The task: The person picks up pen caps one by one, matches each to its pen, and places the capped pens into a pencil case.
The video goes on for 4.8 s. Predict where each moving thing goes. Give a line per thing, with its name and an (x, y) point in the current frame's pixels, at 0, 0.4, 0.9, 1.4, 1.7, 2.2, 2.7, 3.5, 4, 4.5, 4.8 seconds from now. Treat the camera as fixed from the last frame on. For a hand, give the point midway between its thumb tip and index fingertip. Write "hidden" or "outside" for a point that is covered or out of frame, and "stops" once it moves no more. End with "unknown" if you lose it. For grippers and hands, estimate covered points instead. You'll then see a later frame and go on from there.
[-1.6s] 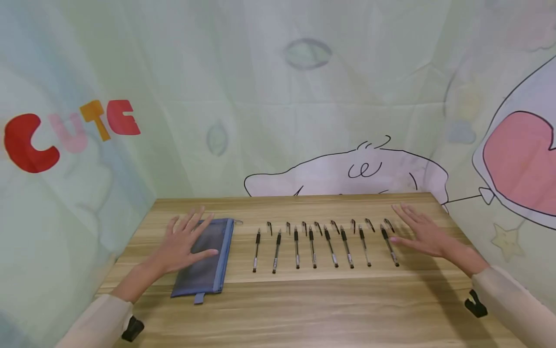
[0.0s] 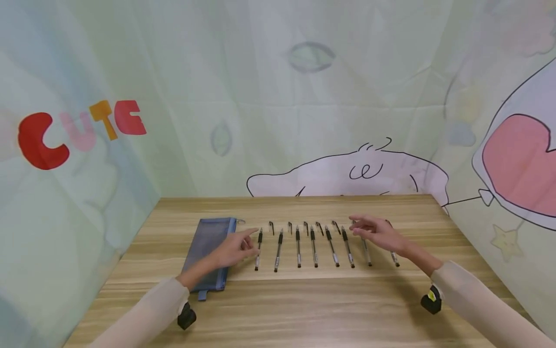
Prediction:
black gel pen: (258, 249) (258, 249) (258, 249) (256, 247) (255, 247) (255, 246) (255, 244) (258, 246) (260, 246) (260, 243) (267, 242)
black pen cap: (272, 227) (272, 227) (272, 227) (272, 227) (272, 227) (272, 227) (272, 227) (272, 227) (271, 222) (272, 212) (281, 206)
right hand: (341, 223) (339, 226) (336, 225) (333, 227) (329, 225) (315, 220) (288, 216) (260, 221) (261, 226) (261, 214) (268, 207)

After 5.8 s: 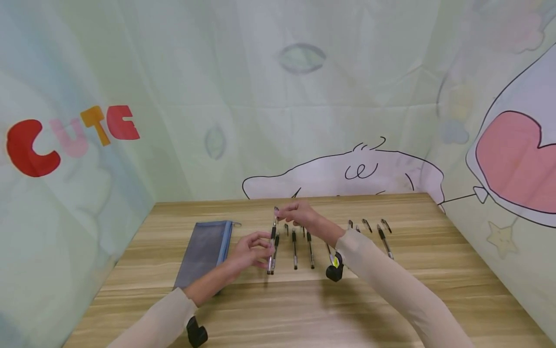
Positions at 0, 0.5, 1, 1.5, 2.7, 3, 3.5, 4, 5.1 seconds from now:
black gel pen: (272, 246) (271, 246) (274, 247) (276, 246) (269, 238) (260, 238) (250, 241) (249, 247) (249, 250)
black pen cap: (276, 213) (276, 217) (278, 219) (279, 218) (271, 213) (261, 214) (250, 221) (251, 226) (252, 231)
left hand: (263, 241) (263, 240) (266, 241) (268, 241) (260, 233) (252, 233) (242, 237) (241, 243) (243, 243)
right hand: (265, 213) (264, 217) (266, 219) (268, 218) (281, 218) (290, 219) (302, 220) (307, 221) (315, 221)

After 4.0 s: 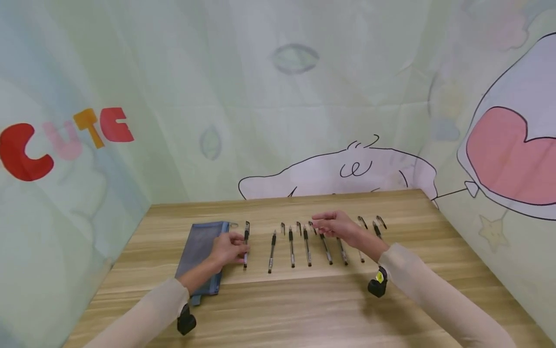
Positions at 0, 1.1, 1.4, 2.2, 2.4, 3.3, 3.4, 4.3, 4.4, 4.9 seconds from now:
black gel pen: (272, 251) (272, 251) (272, 251) (272, 252) (272, 252) (263, 248) stops
left hand: (238, 243) (240, 243) (245, 242) (265, 247) (264, 248) (256, 247) (255, 246) (249, 244) (250, 245) (254, 247)
right hand: (304, 219) (311, 219) (315, 220) (316, 223) (315, 223) (312, 221) (310, 220) (284, 215) (281, 215) (274, 218)

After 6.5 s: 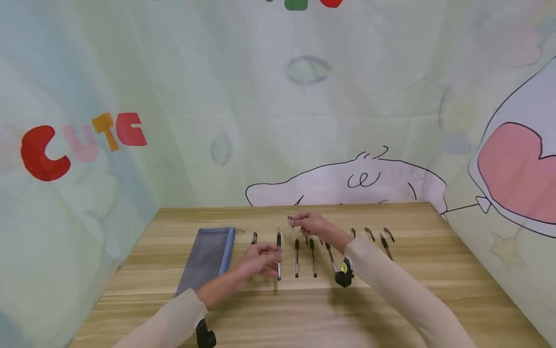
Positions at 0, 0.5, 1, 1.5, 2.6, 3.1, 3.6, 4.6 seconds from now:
black gel pen: (279, 253) (285, 255) (291, 256) (290, 256) (291, 258) (296, 256) (292, 259) (274, 249)
black pen cap: (290, 221) (303, 220) (297, 221) (294, 228) (296, 232) (296, 230) (294, 231) (276, 223)
left hand: (270, 252) (276, 252) (283, 254) (283, 255) (284, 255) (288, 255) (284, 258) (265, 248)
right hand: (280, 221) (291, 219) (288, 220) (285, 226) (285, 230) (285, 229) (285, 230) (308, 230)

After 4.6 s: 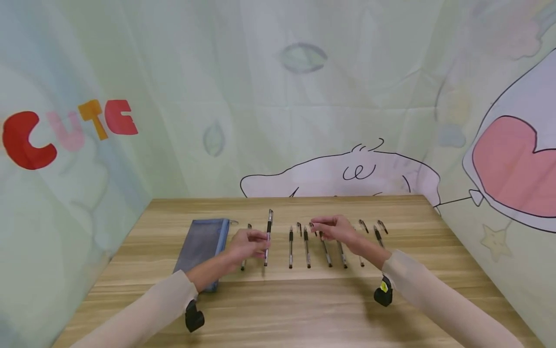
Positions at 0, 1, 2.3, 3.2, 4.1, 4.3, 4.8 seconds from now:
black pen cap: (270, 216) (263, 223) (262, 228) stops
left hand: (259, 241) (254, 241) (262, 233) (282, 243) (279, 244) (277, 243) (274, 242)
right hand: (303, 223) (308, 226) (313, 226) (317, 227) (319, 229) (319, 229) (313, 229)

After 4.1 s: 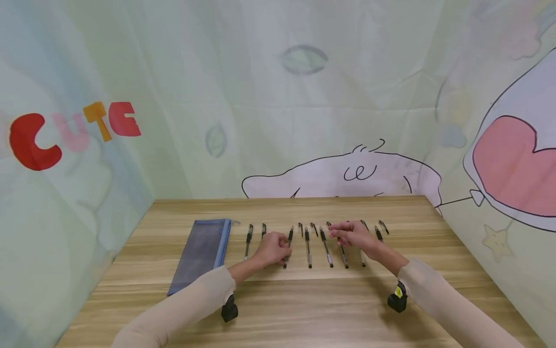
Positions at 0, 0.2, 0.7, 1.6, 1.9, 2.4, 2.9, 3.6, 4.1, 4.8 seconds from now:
black pen cap: (301, 228) (301, 228) (301, 228) (301, 228) (301, 228) (299, 223) (297, 219) (305, 215) (298, 219) (297, 220)
right hand: (320, 229) (320, 229) (314, 229) (289, 223) (289, 224) (286, 225) (285, 220) (293, 217) (287, 217) (287, 219)

